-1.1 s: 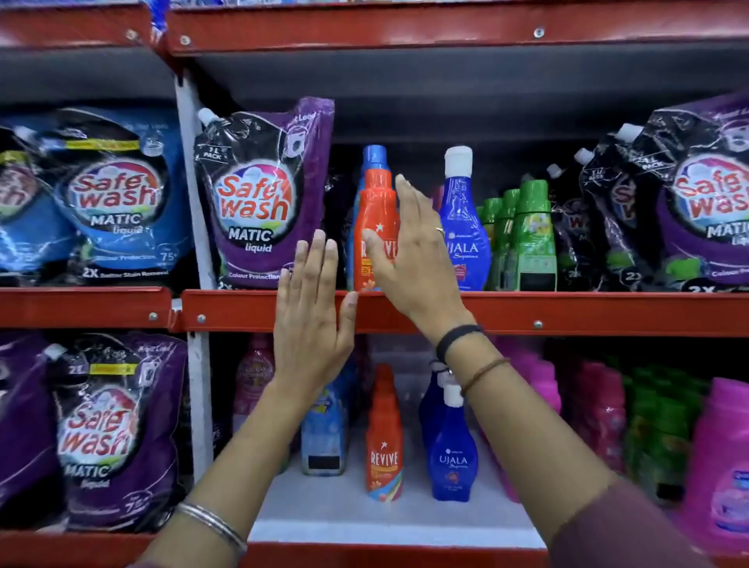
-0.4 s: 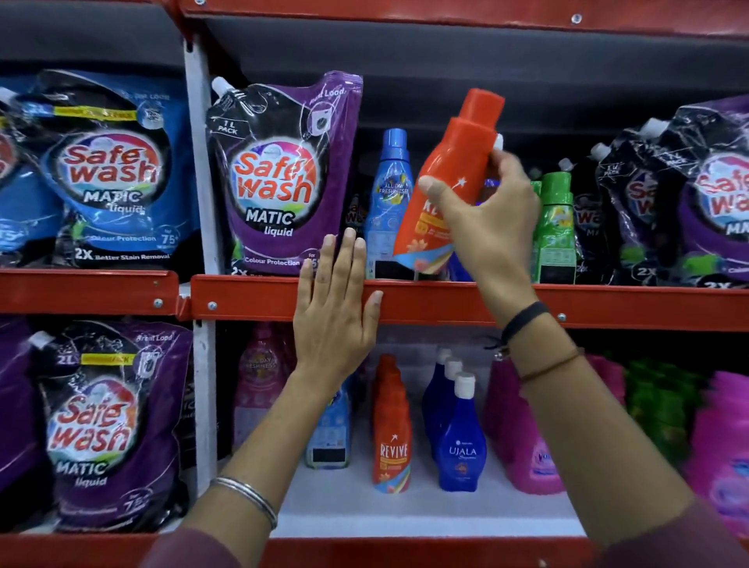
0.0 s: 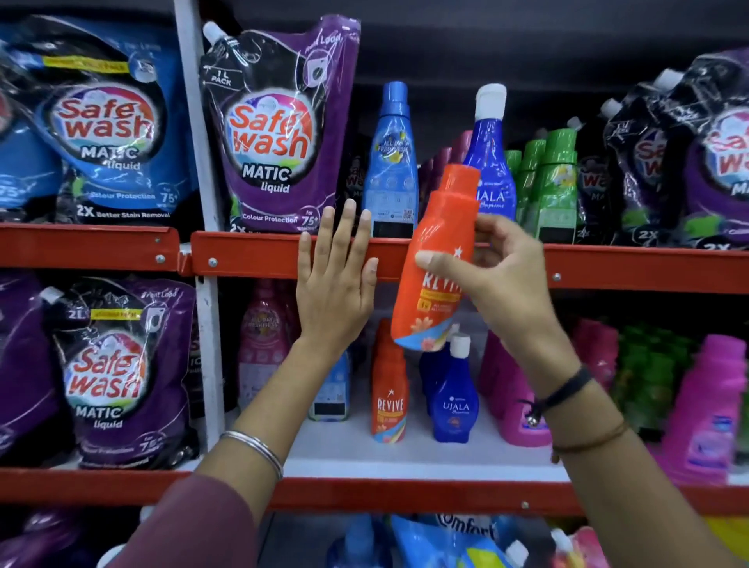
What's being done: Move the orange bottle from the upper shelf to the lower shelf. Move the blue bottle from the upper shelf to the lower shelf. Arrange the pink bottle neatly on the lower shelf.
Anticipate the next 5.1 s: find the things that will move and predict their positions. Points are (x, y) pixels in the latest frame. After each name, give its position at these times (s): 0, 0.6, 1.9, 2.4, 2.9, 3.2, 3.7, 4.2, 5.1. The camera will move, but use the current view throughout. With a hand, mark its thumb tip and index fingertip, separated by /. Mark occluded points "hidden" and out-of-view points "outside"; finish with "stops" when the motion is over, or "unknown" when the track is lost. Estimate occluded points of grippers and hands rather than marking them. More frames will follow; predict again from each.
orange Revive bottle: (438, 260) (397, 414) stops
dark blue Ujala bottle with white cap: (490, 164) (490, 164) (483, 176) (567, 141) (511, 350) (481, 402) (466, 417) (475, 420) (475, 420)
pink Vanish bottle: (706, 412) (706, 412) (706, 412) (706, 412) (706, 412) (706, 412) (706, 412) (706, 412) (642, 390)
left hand: (369, 253)/(360, 209) (368, 255)/(361, 213) (431, 253)/(414, 207) (432, 252)/(415, 206) (432, 251)/(415, 207) (432, 251)/(415, 207) (432, 251)/(415, 209) (487, 245)/(468, 197) (492, 246)/(474, 200)
right hand: (418, 258)/(450, 221) (382, 420)/(407, 381) (478, 195)/(496, 176) (557, 166)/(576, 142) (513, 376)/(514, 340) (476, 420)/(489, 391) (465, 433)/(472, 406) (657, 384)/(669, 376) (605, 397)/(665, 398)

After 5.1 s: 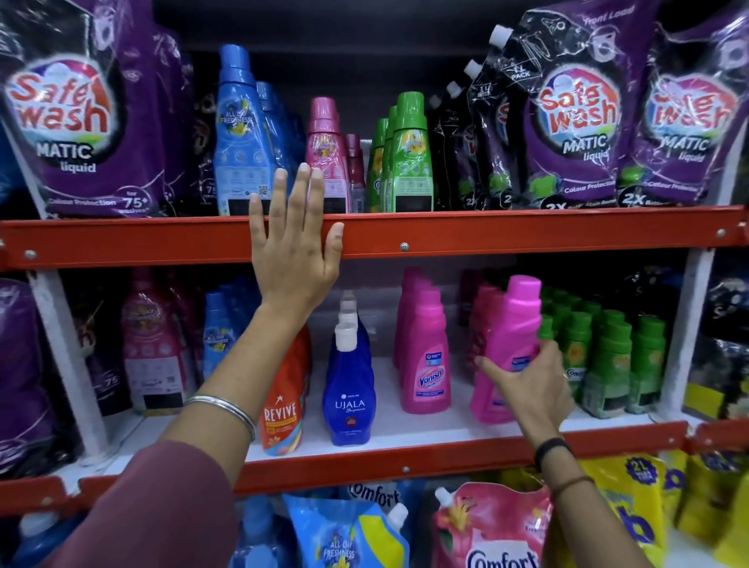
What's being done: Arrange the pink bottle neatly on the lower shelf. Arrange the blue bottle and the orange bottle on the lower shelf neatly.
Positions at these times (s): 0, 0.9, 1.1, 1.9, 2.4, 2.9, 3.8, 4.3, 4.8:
pink Vanish bottle: (510, 349) (432, 368) stops
left hand: (335, 218)/(311, 170) (342, 239)/(325, 192) (382, 300)/(367, 251) (428, 379)/(416, 361) (414, 381)/(413, 362) (319, 397)/(323, 372) (285, 406)/(306, 378) (221, 402)/(254, 376) (220, 397)/(242, 372)
right hand: (477, 359)/(532, 355) (419, 362)/(465, 372) (471, 359)/(464, 372) (492, 373)/(460, 374) (498, 375)/(460, 377) (403, 392)/(382, 376) (379, 404)/(365, 384) (293, 392)/(291, 386) (303, 392)/(297, 388)

